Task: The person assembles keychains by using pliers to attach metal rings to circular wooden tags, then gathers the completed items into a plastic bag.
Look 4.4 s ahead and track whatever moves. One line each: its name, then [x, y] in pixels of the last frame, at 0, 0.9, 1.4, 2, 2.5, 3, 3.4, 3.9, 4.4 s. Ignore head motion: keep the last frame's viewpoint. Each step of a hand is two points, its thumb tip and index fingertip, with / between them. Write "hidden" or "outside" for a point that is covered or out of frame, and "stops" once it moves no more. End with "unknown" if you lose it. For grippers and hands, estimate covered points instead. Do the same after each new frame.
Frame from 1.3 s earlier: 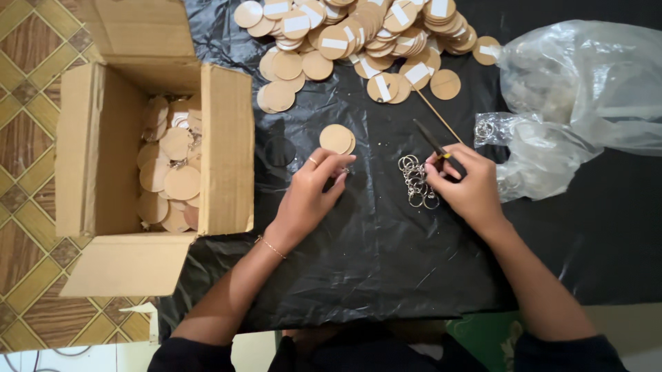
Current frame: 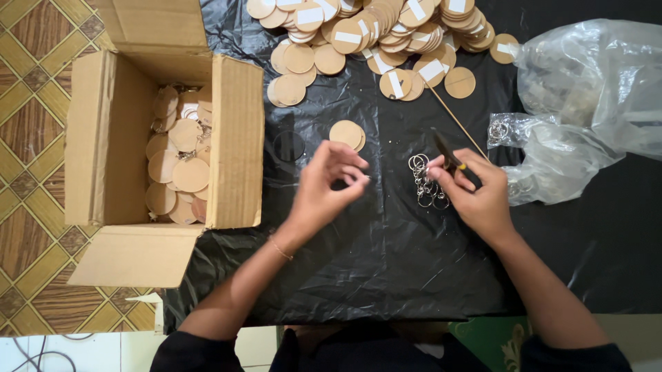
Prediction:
needle-nose pliers with black and yellow handles: [452, 160] [426, 177] [423, 169] [410, 183] [412, 179] [412, 176] [412, 178] [415, 178] [421, 168]
small metal ring with chain link: [368, 180] [400, 200] [394, 188] [375, 186] [380, 184] [382, 181] [380, 184] [379, 186] [386, 173]
left hand: [365, 183]/[352, 156] [397, 208]/[392, 188] [389, 194]/[376, 178] [375, 185]/[367, 167] [378, 189]/[372, 168] [380, 184]/[381, 182] [377, 183]/[376, 186] [376, 184]/[377, 185] [350, 153]/[341, 127]
right hand: [431, 169]/[454, 193] [407, 192]/[442, 216] [422, 182]/[440, 201] [425, 191]/[431, 199] [428, 185]/[431, 187] [429, 182]/[434, 185] [427, 183]/[433, 185] [426, 183]/[433, 183] [439, 174]/[445, 181]

